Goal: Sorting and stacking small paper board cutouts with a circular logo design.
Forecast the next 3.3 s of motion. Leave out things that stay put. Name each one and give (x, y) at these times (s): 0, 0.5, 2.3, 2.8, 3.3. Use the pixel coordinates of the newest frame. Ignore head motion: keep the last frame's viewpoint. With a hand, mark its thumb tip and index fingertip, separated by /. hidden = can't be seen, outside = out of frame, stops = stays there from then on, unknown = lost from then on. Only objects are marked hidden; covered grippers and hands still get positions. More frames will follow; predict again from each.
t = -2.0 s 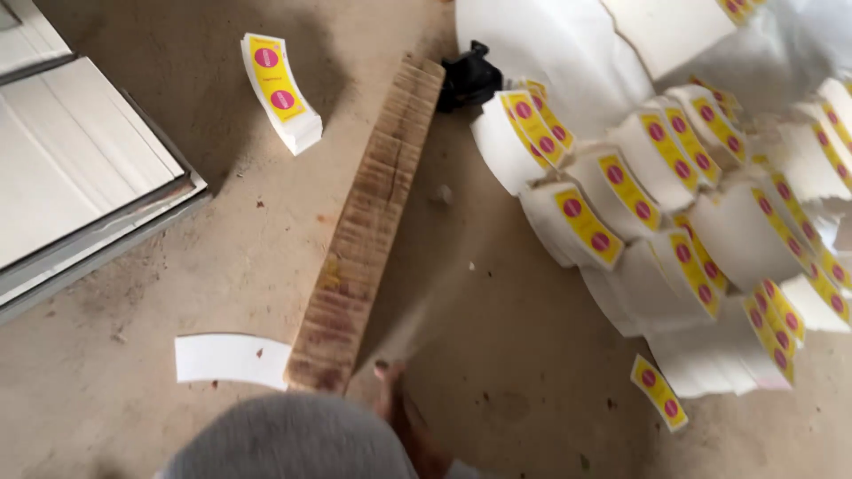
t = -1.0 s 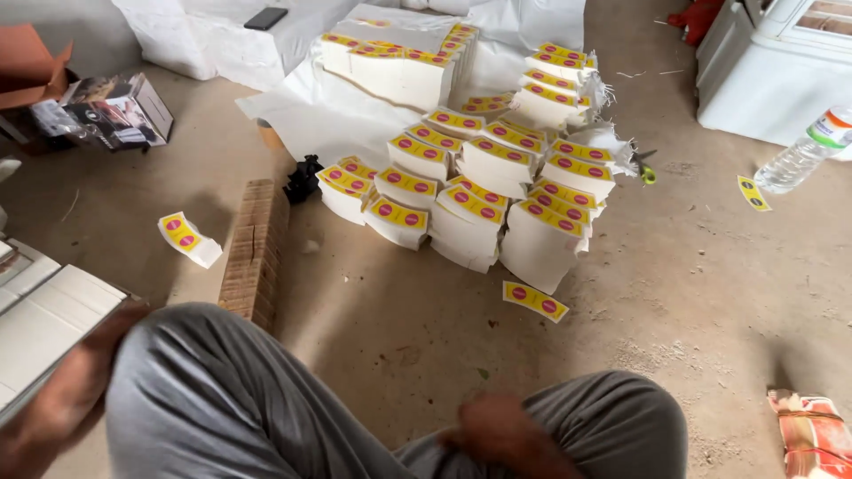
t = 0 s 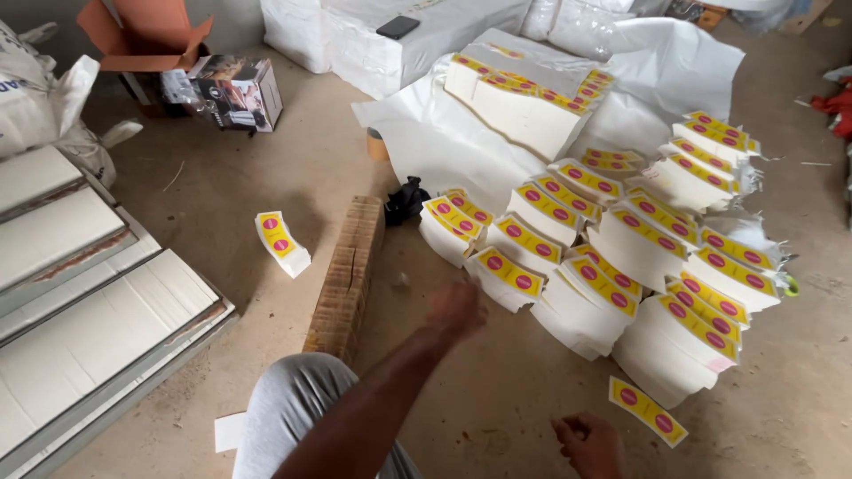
wooden block: (346, 282) (346, 282) (346, 282) (346, 282) (363, 251)
black strap: (405, 201) (405, 201) (442, 147) (462, 129) (462, 129)
left hand: (480, 311)/(466, 291) (376, 286)/(350, 272) (426, 131)/(421, 126) (427, 146)/(418, 127) (365, 244)/(363, 218)
right hand: (556, 422)/(562, 430) (566, 398)/(567, 402) unknown

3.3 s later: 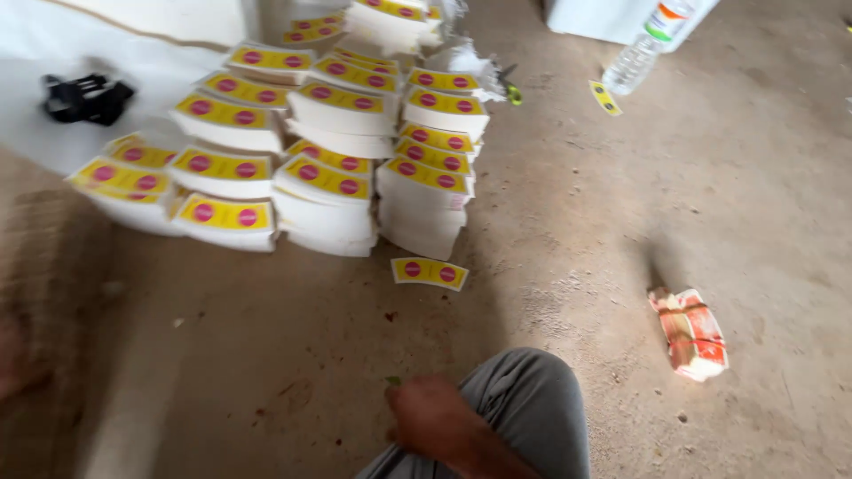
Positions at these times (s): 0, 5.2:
wooden block: (47, 339) (22, 416)
left hand: (80, 306)/(55, 271) (36, 351)/outside

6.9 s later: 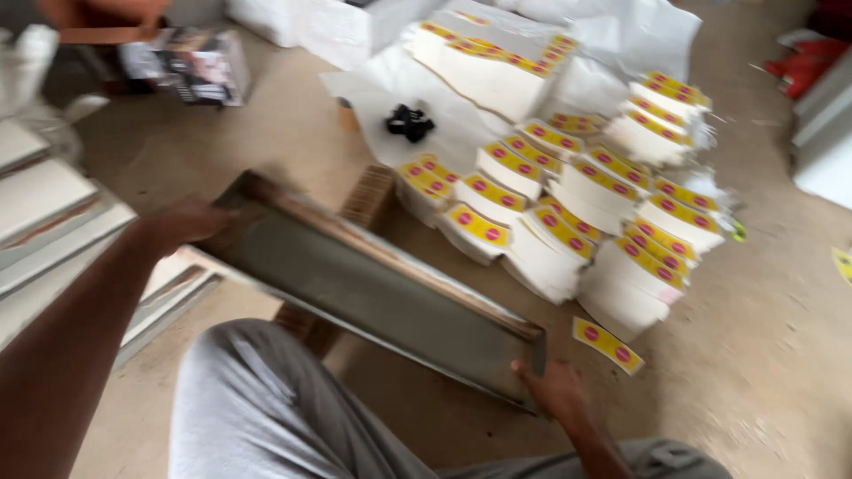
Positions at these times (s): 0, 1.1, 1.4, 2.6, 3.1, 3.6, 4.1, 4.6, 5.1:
long metal tray: (366, 293) (400, 317) (409, 319) (385, 305) stops
stack of yellow logo paper cutouts: (648, 266) (648, 266) (611, 250) (696, 324) (730, 425) (717, 440) (719, 425) outside outside
left hand: (233, 217)/(218, 219) (340, 242)/(321, 209) (338, 244)/(315, 214) (646, 410)/(639, 322) (678, 474)/(684, 435) outside/(660, 399) (676, 473)/(708, 404) outside outside
right hand: (512, 363)/(540, 370) (632, 250)/(645, 281) (616, 256)/(644, 278) (699, 366)/(753, 315) outside/(688, 435) outside/(722, 454) outside/(775, 457) outside outside

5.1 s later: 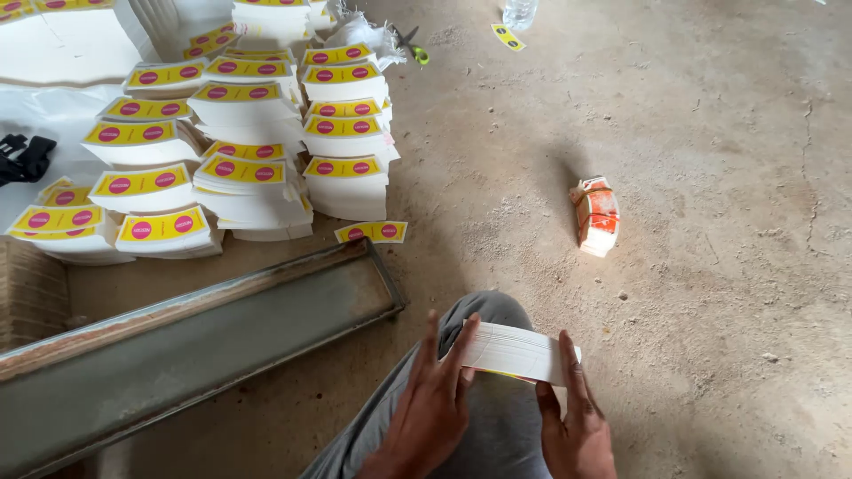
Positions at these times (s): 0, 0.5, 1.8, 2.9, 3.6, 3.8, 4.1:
stack of yellow logo paper cutouts: (516, 353) (504, 346) (321, 283) (374, 299) stops
left hand: (473, 369)/(475, 317) (488, 369)/(473, 313) (327, 308)/(298, 318) (360, 245)/(351, 234) (366, 249)/(363, 246) (355, 251)/(353, 251) (356, 257)/(353, 249)
right hand: (534, 384)/(561, 336) (492, 381)/(549, 319) (354, 269)/(353, 267) (379, 302)/(406, 302) (384, 316)/(410, 312) stops

